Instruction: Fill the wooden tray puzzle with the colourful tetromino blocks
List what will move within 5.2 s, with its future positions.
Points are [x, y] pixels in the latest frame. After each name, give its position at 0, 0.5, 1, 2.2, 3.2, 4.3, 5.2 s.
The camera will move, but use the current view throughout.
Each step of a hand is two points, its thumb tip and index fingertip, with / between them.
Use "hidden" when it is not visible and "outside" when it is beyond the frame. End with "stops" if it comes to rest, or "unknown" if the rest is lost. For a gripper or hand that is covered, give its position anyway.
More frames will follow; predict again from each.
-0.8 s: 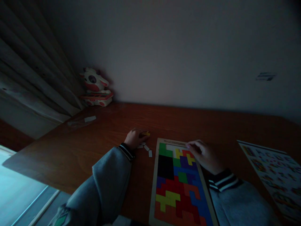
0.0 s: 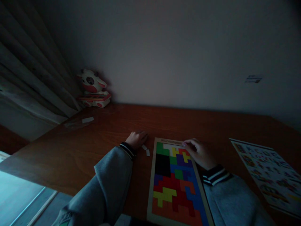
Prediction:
yellow T-shaped block: [156, 138] [165, 142] [169, 143] [177, 147] [176, 147] [174, 149] [174, 149]
left hand: [148, 135]/[150, 133] [166, 140]/[166, 139] [167, 140]/[168, 140] [173, 154]/[178, 152] [171, 151]/[174, 149] [141, 147]/[143, 143] [137, 149]/[138, 147]
right hand: [184, 143]/[183, 145] [184, 143]/[183, 144] [183, 142]/[181, 144] [185, 140]/[181, 140] [181, 143]/[179, 143] [147, 157]/[146, 151] [142, 150]/[143, 149]

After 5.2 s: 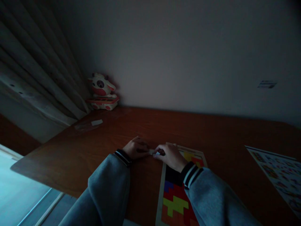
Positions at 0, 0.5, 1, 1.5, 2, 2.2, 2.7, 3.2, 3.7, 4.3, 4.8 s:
small white rectangular block: [158, 154] [159, 154] [175, 148] [206, 146] hidden hidden hidden [202, 151] [201, 155] stops
small white rectangular block: [154, 153] [156, 155] [172, 147] [201, 143] [194, 147] [197, 147] [193, 144] [197, 150] [198, 155] [203, 146] [200, 148]
small white rectangular block: [150, 151] [148, 150] [145, 148] [148, 148] [151, 150] [153, 150] [158, 150] [171, 137] [182, 147] stops
left hand: [149, 154]/[149, 152] [153, 153]/[155, 152] [146, 143]/[147, 141] [147, 149]/[147, 148] [148, 151]/[152, 151] [151, 151]/[154, 151] [156, 151]/[159, 151] [169, 139]/[170, 138] [178, 149]/[180, 149] [178, 149]/[180, 149] [177, 147]/[177, 146]
right hand: [154, 155]/[155, 153] [154, 157]/[156, 155] [171, 148]/[169, 148] [203, 146]/[201, 144] [198, 150]/[195, 148] [199, 150]/[197, 149] [194, 146]/[193, 145] [201, 149]/[197, 150] [199, 154]/[196, 156] [207, 147]/[200, 146] [200, 156]/[197, 155]

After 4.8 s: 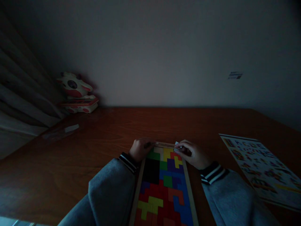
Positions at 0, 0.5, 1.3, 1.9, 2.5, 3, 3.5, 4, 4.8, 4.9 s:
small white rectangular block: [177, 143] [176, 144] [172, 142] [169, 142] [176, 137] [170, 147] [163, 150] [162, 160] stops
left hand: [155, 145]/[156, 144] [155, 145]/[156, 144] [155, 145]/[156, 144] [156, 145]/[156, 144] [153, 149]/[155, 147] [156, 148]/[157, 146] [155, 151]/[160, 149] stops
right hand: [177, 151]/[175, 150] [178, 150]/[175, 150] [176, 151]/[170, 148] [173, 150]/[168, 147] [172, 137]/[176, 138] [167, 148]/[168, 149] [167, 150]/[164, 146] [162, 158]/[161, 157] [162, 162]/[161, 159] [162, 163]/[160, 157]

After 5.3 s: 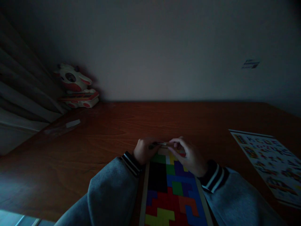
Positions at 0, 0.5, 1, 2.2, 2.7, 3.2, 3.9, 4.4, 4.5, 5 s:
small white rectangular block: [165, 144] [166, 147] [161, 151] hidden hidden hidden hidden hidden hidden [163, 151]
small white rectangular block: [159, 144] [160, 138] [162, 138] [168, 145] [168, 148] [168, 151] stops
left hand: [160, 145]/[164, 143] [161, 141]/[161, 139] [163, 141]/[163, 139] [164, 146]/[166, 145] [164, 147]/[163, 145] [163, 147]/[163, 146] [163, 147]/[163, 146] [162, 147]/[163, 146] [161, 146]/[163, 145] [158, 175]/[164, 147]
right hand: [172, 148]/[170, 144] [171, 147]/[169, 148] [167, 154]/[164, 152] [172, 145]/[171, 146] [171, 146]/[169, 149] [172, 148]/[169, 151] [171, 158]/[168, 157] [169, 156]/[169, 157] [170, 152]/[169, 153] [184, 149]/[182, 143]

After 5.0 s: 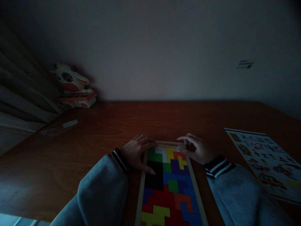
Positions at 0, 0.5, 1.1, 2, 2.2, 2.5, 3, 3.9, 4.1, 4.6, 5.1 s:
wooden puzzle tray: [170, 187] [172, 171] stops
yellow T-shaped block: [170, 150] [171, 140] stops
small white rectangular block: [164, 158] [165, 146] stops
small white rectangular block: [159, 150] [160, 139] stops
small white rectangular block: [164, 151] [165, 139] stops
set of colourful puzzle blocks: [170, 190] [172, 172] stops
left hand: [154, 174]/[159, 146] [154, 149]/[155, 141] [150, 143]/[153, 139] [146, 145]/[148, 138] [147, 145]/[151, 140] [144, 159]/[150, 153] [143, 174]/[150, 164] [139, 173]/[146, 164] [141, 175]/[146, 164] [149, 181]/[149, 164] [151, 183]/[150, 165]
right hand: [179, 147]/[178, 141] [179, 144]/[181, 138] [181, 143]/[182, 134] [181, 145]/[182, 135] [187, 145]/[185, 140] [194, 169]/[190, 156] [193, 186]/[194, 165] [203, 187]/[201, 174] [202, 186]/[200, 171] [195, 187]/[198, 171] [200, 185]/[198, 172]

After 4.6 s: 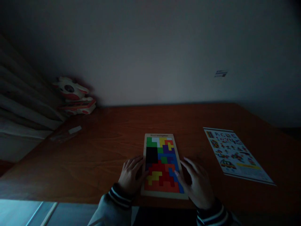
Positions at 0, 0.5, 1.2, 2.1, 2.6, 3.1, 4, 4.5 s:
wooden puzzle tray: [163, 163] [163, 163] [164, 160] hidden hidden [164, 141] [146, 153] [148, 150]
left hand: [146, 171]/[146, 159] [147, 172]/[146, 160] [153, 197]/[149, 161] [163, 185]/[158, 159] [163, 185]/[158, 160] [132, 163]/[132, 155] [132, 165]/[131, 156] [130, 170]/[134, 158]

